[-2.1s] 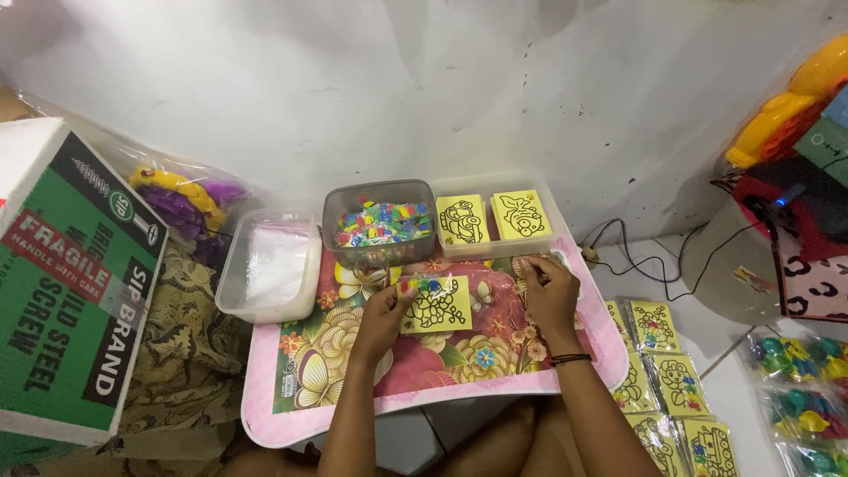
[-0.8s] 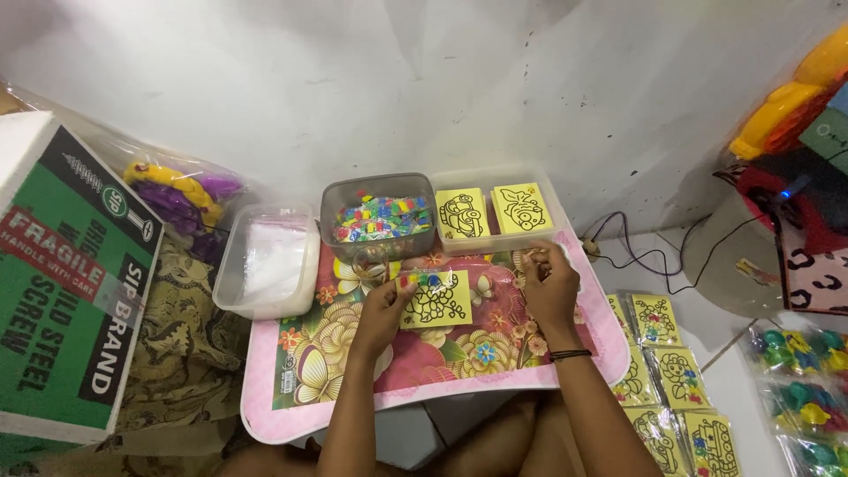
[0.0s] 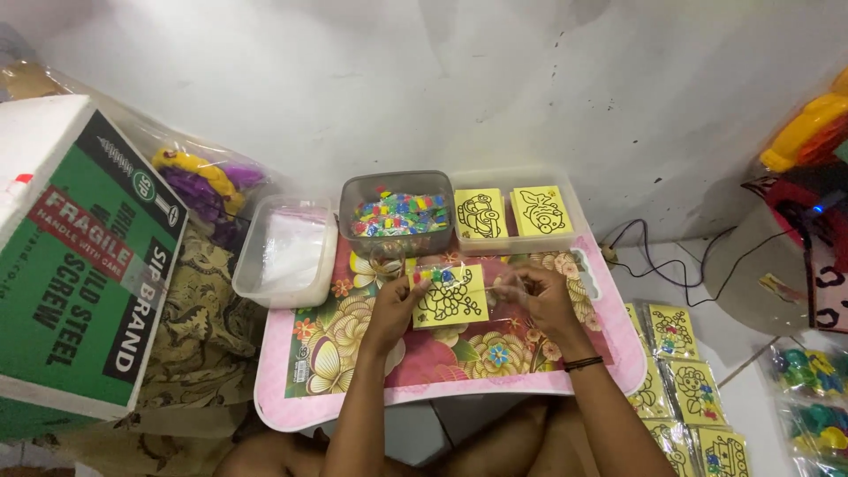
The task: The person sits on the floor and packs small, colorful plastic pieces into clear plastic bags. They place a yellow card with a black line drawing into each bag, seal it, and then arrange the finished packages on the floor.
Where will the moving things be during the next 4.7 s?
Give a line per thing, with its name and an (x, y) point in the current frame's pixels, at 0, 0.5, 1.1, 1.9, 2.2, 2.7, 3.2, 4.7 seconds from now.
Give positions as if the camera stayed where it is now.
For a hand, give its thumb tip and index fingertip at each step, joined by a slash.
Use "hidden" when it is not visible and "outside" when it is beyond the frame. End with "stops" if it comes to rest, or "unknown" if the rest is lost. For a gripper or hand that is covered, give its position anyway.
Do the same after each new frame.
clear bag with yellow grape-drawing card and colorful pieces: (449, 295) (460, 302) (463, 305) (458, 298) (454, 288) (475, 303) (473, 313) (473, 314)
left hand: (424, 281)/(435, 293) (441, 291)/(444, 303) (452, 311)/(449, 306) (446, 307)/(446, 288) (444, 298)/(442, 286) (444, 290)/(452, 286) (449, 309)/(451, 299) (439, 288)/(444, 282)
right hand: (495, 291)/(499, 282) (483, 302)/(485, 296) (479, 306)/(482, 297) (522, 279)/(494, 267) (495, 294)/(509, 256) (506, 279)/(532, 236) (500, 287)/(509, 247) (497, 289)/(491, 267)

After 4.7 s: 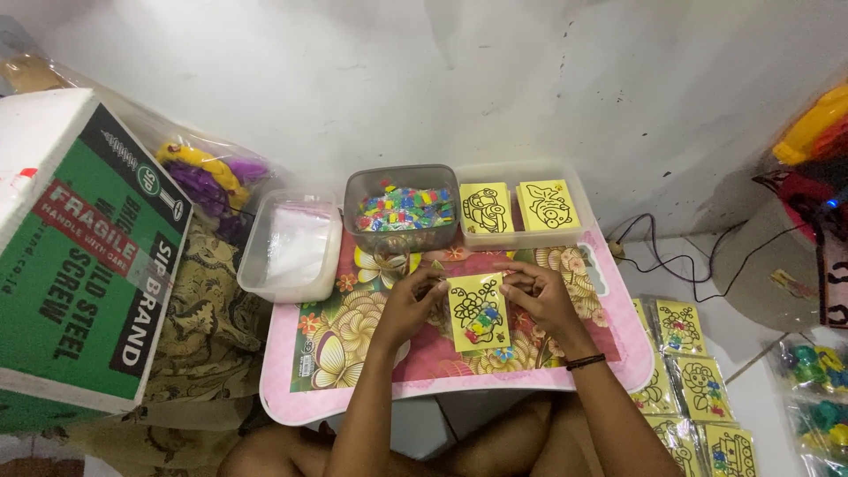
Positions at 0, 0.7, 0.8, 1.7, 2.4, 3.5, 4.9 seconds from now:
clear bag with yellow grape-drawing card and colorful pieces: (478, 311) (479, 315) (478, 315) (484, 307) (586, 325) (683, 409) (637, 310)
left hand: (445, 284)/(450, 279) (447, 289)/(452, 293) (445, 285)/(452, 293) (448, 291)/(448, 303) (443, 289)/(446, 297) (449, 293)/(451, 298) (406, 300)/(408, 310)
right hand: (503, 286)/(497, 264) (499, 288)/(497, 257) (502, 286)/(500, 256) (502, 286)/(508, 248) (611, 304)/(614, 273) (707, 400)/(708, 392) (612, 321)/(619, 293)

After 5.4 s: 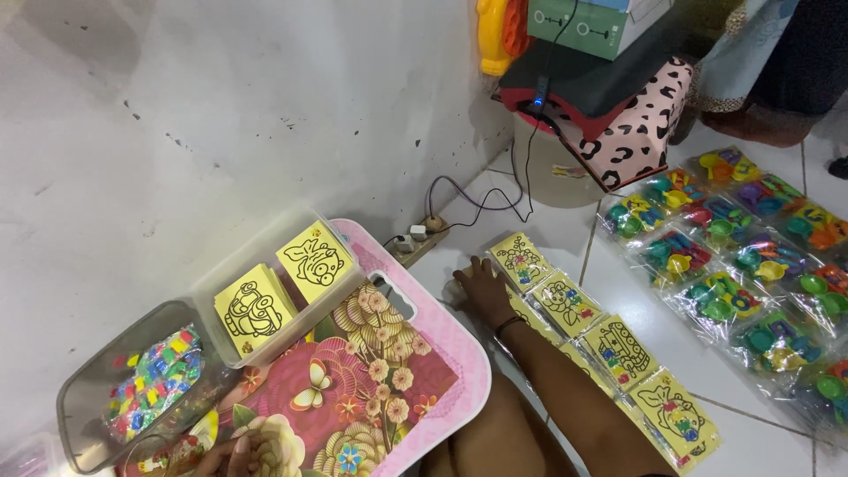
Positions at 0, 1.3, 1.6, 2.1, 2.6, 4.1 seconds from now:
clear bag with yellow grape-drawing card and colorful pieces: (480, 278) (451, 310) stops
left hand: (241, 445)/(251, 449) (224, 455)/(235, 453) (201, 475)/(209, 469) (209, 473)/(218, 475) outside outside
right hand: (457, 306)/(456, 274) (254, 438)/(253, 424) (246, 432)/(254, 432) (257, 419)/(259, 414) (265, 402)/(277, 401) (264, 407)/(269, 404)

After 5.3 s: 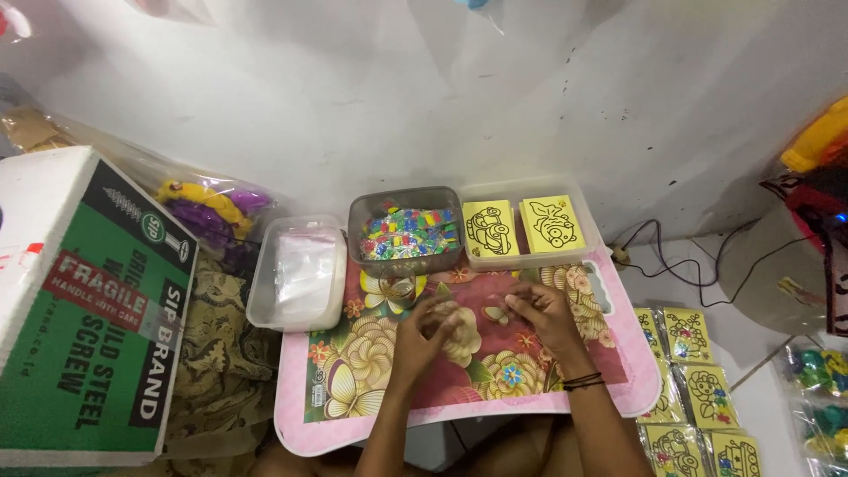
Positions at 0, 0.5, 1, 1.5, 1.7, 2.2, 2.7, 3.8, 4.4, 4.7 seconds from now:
clear plastic bag: (477, 315) (471, 313) (468, 315) (468, 314) (471, 314) (463, 312) (467, 317) (468, 315) (464, 312) (459, 308)
yellow cards with car drawing on top: (489, 229) (489, 229) (489, 229) (489, 229) (489, 229) (489, 229) (485, 223) (529, 241) (530, 280) (531, 280)
left hand: (458, 318)/(450, 297) (439, 315)/(439, 331) (438, 317)/(443, 332) (429, 315)/(438, 333) (420, 315)/(431, 332) (413, 312)/(427, 328) (418, 311)/(431, 328) (417, 313)/(428, 329) (424, 314)/(436, 326) (423, 313)/(435, 325)
right hand: (507, 297)/(504, 290) (505, 303)/(501, 295) (508, 310)/(487, 314) (540, 292)/(512, 273) (542, 281)/(537, 269) (507, 232)/(523, 241) (493, 237)/(515, 235) (538, 259)/(582, 215) (542, 298)/(567, 276) (545, 298)/(568, 279)

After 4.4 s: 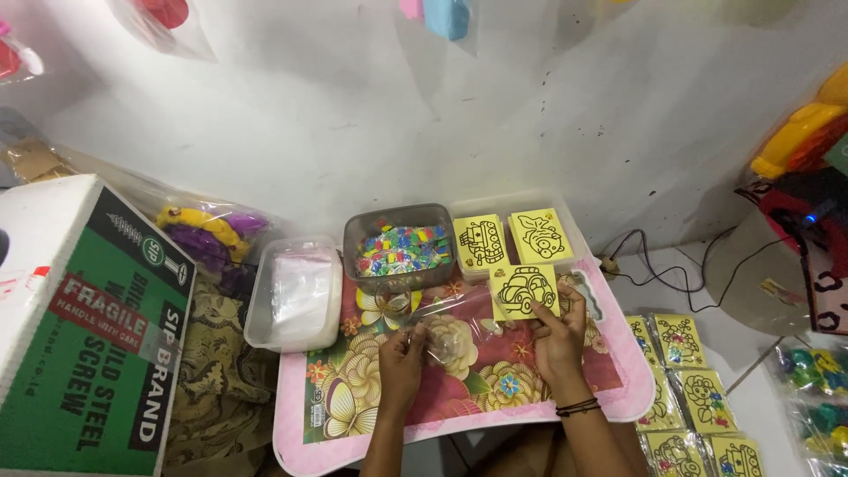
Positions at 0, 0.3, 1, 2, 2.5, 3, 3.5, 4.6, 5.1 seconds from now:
yellow cards with car drawing on top: (523, 291) (525, 291) (502, 312) (464, 326) (462, 332) (462, 326) (460, 327) (459, 332) (453, 332)
left hand: (422, 328)/(434, 340) (420, 327)/(434, 338) (443, 341)/(450, 339) (450, 349)/(446, 331) (449, 353)/(440, 322) (445, 346)/(447, 328) stops
right hand: (536, 308)/(560, 286) (539, 308)/(561, 289) (527, 311)/(536, 292) (501, 328)/(498, 312) (496, 330)/(496, 317) (500, 328)/(500, 315) (497, 329)/(496, 315) (523, 312)/(511, 302) (548, 302)/(548, 281)

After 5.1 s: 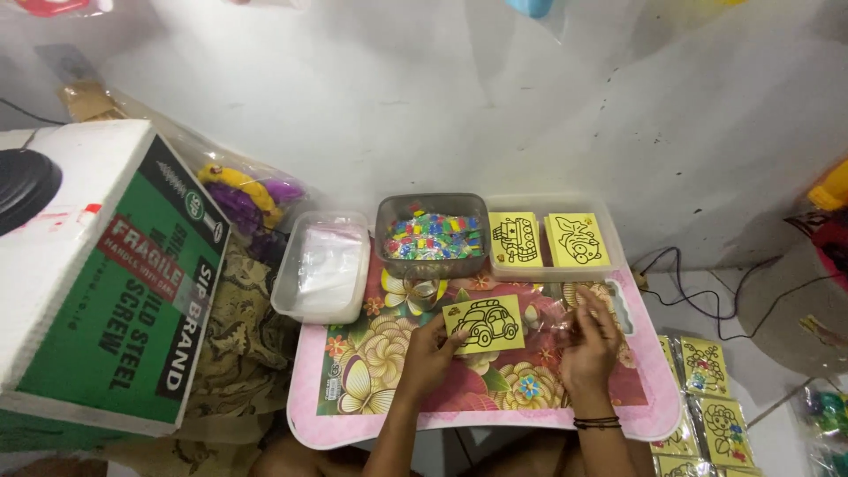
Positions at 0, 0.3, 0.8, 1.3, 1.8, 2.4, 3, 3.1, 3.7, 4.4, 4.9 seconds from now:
clear plastic bag: (498, 323) (499, 321) (492, 321) (486, 319) (497, 320) (496, 320) (498, 327) (499, 330) (490, 340) stops
small strip of colorful plastic pieces: hidden hidden hidden hidden (522, 250) (546, 313) (508, 318) (505, 320) (486, 325) (479, 324) (476, 326)
left hand: (465, 333)/(469, 321) (466, 333)/(470, 320) (462, 331)/(467, 321) (460, 331)/(465, 320) (464, 332)/(468, 321) (466, 334)/(469, 319) (468, 342)/(471, 324) (469, 343)/(473, 327) (468, 332)/(468, 323) (469, 332)/(470, 335) (468, 333)/(468, 340)
right hand: (581, 308)/(582, 286) (609, 277)/(611, 271) (469, 238)/(453, 243) (453, 239)/(440, 243) (535, 257)/(529, 239) (560, 318)/(555, 296) (513, 321)/(516, 288) (513, 330)/(518, 315) (504, 329)/(494, 316) (498, 328)/(499, 319) (491, 329)/(490, 318)

